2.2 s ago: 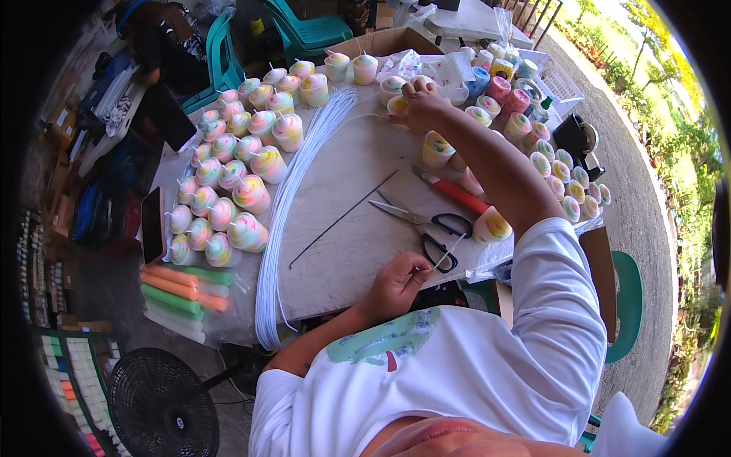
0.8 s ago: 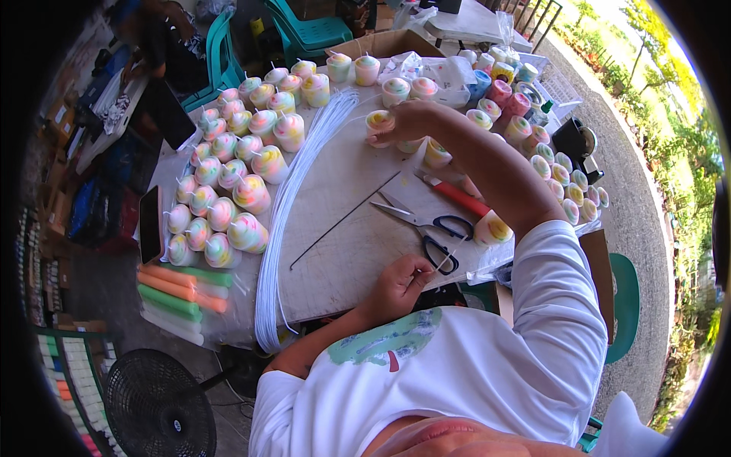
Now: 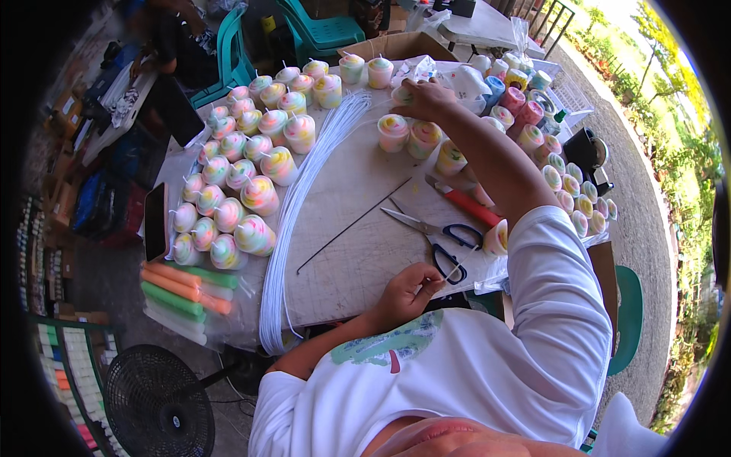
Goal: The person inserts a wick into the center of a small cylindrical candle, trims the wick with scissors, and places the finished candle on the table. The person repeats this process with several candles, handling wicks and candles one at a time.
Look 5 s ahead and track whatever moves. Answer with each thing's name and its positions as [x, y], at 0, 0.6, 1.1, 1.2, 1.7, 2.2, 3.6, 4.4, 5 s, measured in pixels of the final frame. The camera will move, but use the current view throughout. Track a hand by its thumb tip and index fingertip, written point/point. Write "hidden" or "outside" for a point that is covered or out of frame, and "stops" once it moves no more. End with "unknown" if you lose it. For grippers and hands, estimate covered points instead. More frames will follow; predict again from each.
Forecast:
pastel swirl candle with green and pink spots: [403, 96] [489, 54] [449, 60] [424, 75] [417, 100] [382, 280] stops
pink-topped swirl candle: [466, 95] [495, 100] [458, 99] [445, 101] [441, 124] [452, 144] stops
short white wick: [450, 274] [457, 263] [453, 259] [455, 259] [438, 251] [359, 293] [391, 297] [384, 289] [386, 295]
left hand: [438, 285]/[437, 282] [436, 282]/[434, 279] [435, 280]/[432, 277] [436, 280]/[433, 277] [416, 278]/[419, 276] [346, 314]/[351, 313] [402, 318]/[401, 309] [389, 300]/[387, 298] [397, 308]/[397, 308]
right hand: [393, 115]/[404, 87] [508, 43]/[452, 53] [458, 48]/[435, 55] [420, 73]/[424, 58] [410, 119]/[414, 96] [407, 295]/[413, 260] [413, 317]/[409, 310] [407, 310]/[408, 307] [426, 302]/[418, 302]

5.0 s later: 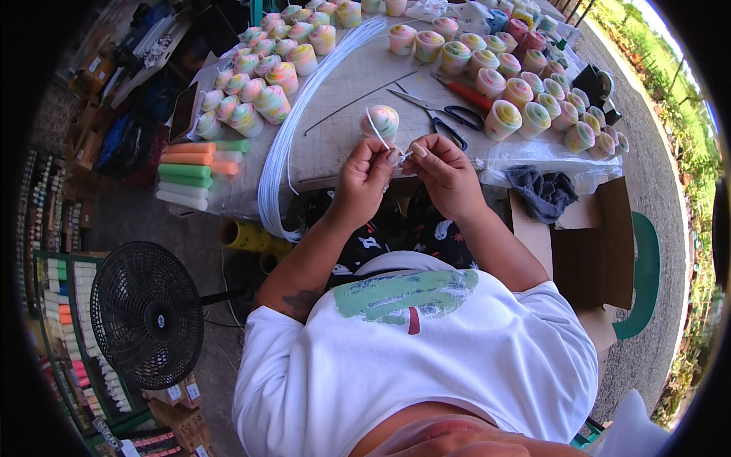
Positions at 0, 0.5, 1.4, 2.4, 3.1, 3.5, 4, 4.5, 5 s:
pastel swirl candle with green and pink spots: [379, 123] [379, 123] [379, 123] [371, 122] [366, 126] [365, 125] [367, 127] [378, 129] [396, 136]
short white wick: [382, 137] [374, 150] [392, 143] [433, 158] [411, 166] [410, 167] [422, 148] [415, 153] [431, 153]
left hand: [392, 153]/[393, 155] [397, 164]/[401, 163] [394, 166]/[391, 164] [362, 110]/[369, 107] [330, 111]/[369, 113] [331, 112]/[362, 110] [343, 114]/[368, 112] [361, 118]/[378, 115] [385, 126]/[396, 123]
right hand: [420, 146]/[414, 150] [414, 152]/[410, 145] [412, 153]/[408, 153] [453, 177]/[450, 171] [440, 184]/[435, 179] [440, 179]/[434, 173] [446, 164]/[445, 155] [426, 168]/[432, 160] [428, 161]/[432, 153]

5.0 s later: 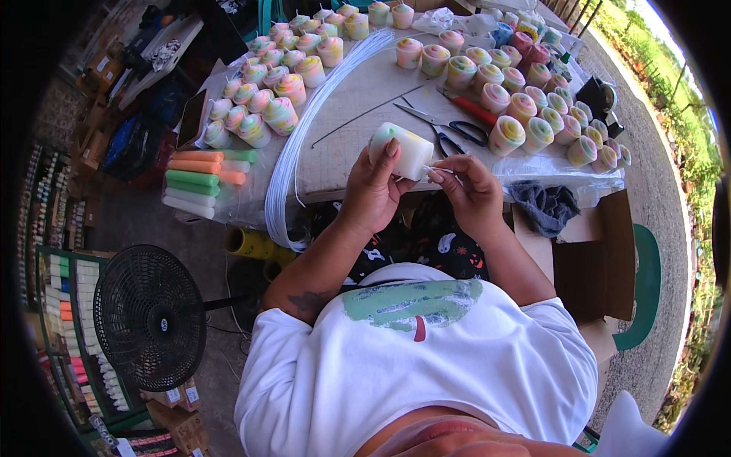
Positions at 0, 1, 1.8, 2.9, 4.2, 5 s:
pastel swirl candle with green and pink spots: [402, 152] [408, 159] [395, 149] [416, 161] [411, 163] [416, 157]
short white wick: [435, 169] [442, 169] [433, 156] [452, 171] [448, 161] [421, 153]
left hand: [391, 143]/[402, 138] [399, 151]/[410, 145] [397, 151]/[383, 128] [363, 147]/[383, 135] [355, 148]/[371, 159] [351, 162]/[327, 113]
right hand: [433, 177]/[436, 170] [438, 177]/[447, 167] [432, 178]/[434, 145] [419, 196]/[432, 144] [423, 190]/[429, 141] [437, 151]/[424, 146]

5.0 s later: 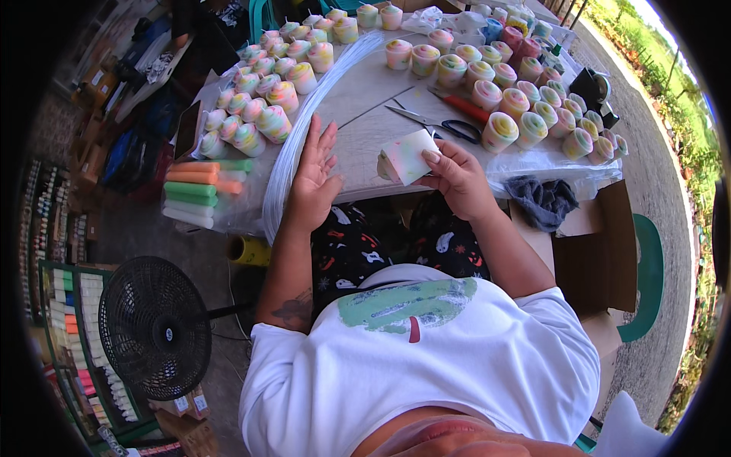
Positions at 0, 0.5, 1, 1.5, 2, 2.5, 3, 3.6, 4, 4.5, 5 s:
pastel swirl candle with green and pink spots: [408, 159] [385, 160] [367, 165] [366, 167] [376, 161] [386, 147] [400, 141] [381, 139] [391, 128] [357, 133] [362, 136]
short white wick: [412, 154] [397, 151] [372, 155] [368, 162] [384, 156] [396, 145] [393, 141] [390, 137] [375, 136] [356, 135] [359, 133]
dark-handled scissors: [433, 123] [433, 123] [431, 131] [438, 144] [472, 126] [535, 140] [470, 130] [562, 148] [474, 131] [432, 154] [418, 154]
left hand: [344, 167]/[318, 120] [401, 188]/[378, 135] [393, 187]/[363, 145] [393, 184]/[366, 143] [391, 174]/[374, 141] [397, 164]/[380, 130] [402, 156]/[389, 118] [396, 150]/[383, 112] [409, 149]/[396, 111] [385, 141]/[353, 108] [387, 149]/[355, 109]
right hand: [428, 151]/[415, 147] [398, 173]/[402, 139] [448, 147]/[452, 134] [453, 165]/[461, 149] [452, 168]/[443, 135] [482, 159]/[494, 122] [459, 170]/[469, 138] [461, 160]/[464, 126] [446, 167]/[450, 133] [430, 200]/[451, 153] [431, 189]/[443, 148]

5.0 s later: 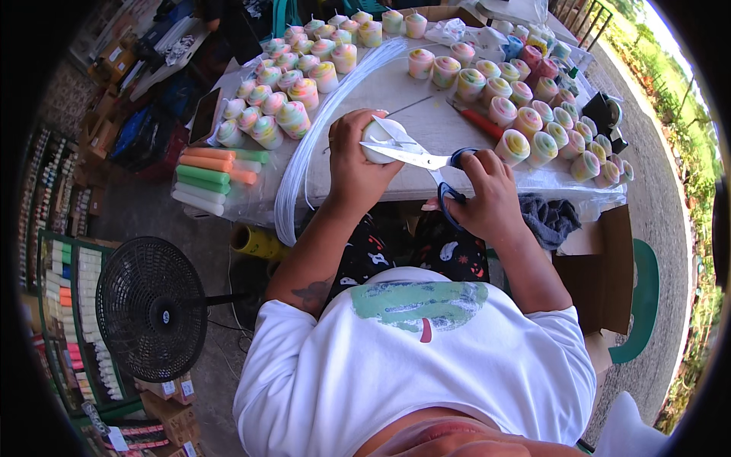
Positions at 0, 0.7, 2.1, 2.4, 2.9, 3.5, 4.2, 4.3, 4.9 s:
pastel swirl candle with green and pink spots: [383, 141] [382, 141] [389, 167] [394, 171] [390, 159] [402, 156] [410, 158] [405, 160] [384, 141]
short white wick: [380, 138] [385, 136] hidden hidden [395, 156] [409, 152] [416, 157] [409, 158] hidden
dark-handled scissors: [434, 163] [468, 159] [455, 177] [448, 177] [490, 176] [548, 158] [531, 154] [493, 150] [571, 141]
left hand: [404, 156]/[379, 114] [405, 157]/[379, 118] [408, 199]/[396, 150] [409, 209]/[404, 155] [407, 192]/[397, 144] [419, 175]/[401, 138] [423, 176]/[409, 137] [425, 174]/[411, 135] [392, 143]/[394, 132]
right hand: [443, 198]/[458, 161] [463, 197]/[479, 164] [473, 202]/[473, 170] [470, 199]/[467, 166] [478, 180]/[477, 164] [465, 170]/[472, 145] [474, 167]/[480, 144] [445, 177]/[449, 153] [506, 152]/[517, 131]

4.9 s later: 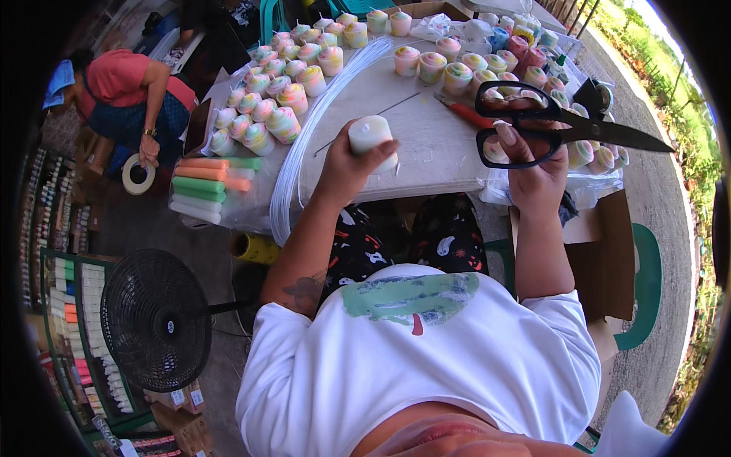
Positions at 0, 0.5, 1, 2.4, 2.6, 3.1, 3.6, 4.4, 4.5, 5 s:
pastel swirl candle with green and pink spots: [372, 141] [344, 134] [375, 136] [369, 146] [364, 104] [387, 18] [374, 23] stops
short white wick: hidden hidden [393, 113] [383, 147] [382, 88] hidden hidden hidden hidden hidden
dark-handled scissors: [560, 128] [430, 134] [439, 139] stops
bundle of long white wicks: [297, 144] [297, 144] [297, 144] [297, 144] [297, 144] [297, 144] [297, 144] [320, 105] [322, 105] [327, 100]
left hand: [380, 141]/[382, 131] [309, 127]/[346, 123] [338, 147]/[361, 139] [390, 180]/[359, 127] [381, 162]/[339, 116] [376, 171]/[357, 140] [376, 175]/[359, 146] [298, 174]/[290, 155] [293, 178]/[285, 158] [297, 173]/[291, 159]
right hand: [492, 143]/[502, 122] [433, 154]/[445, 127] [380, 159]/[381, 115] [397, 152]/[393, 118] [371, 125]/[378, 88] [382, 30]/[401, 19] [376, 35]/[387, 28] [379, 78]/[367, 74] [382, 79]/[369, 75] [441, 40]/[438, 34]

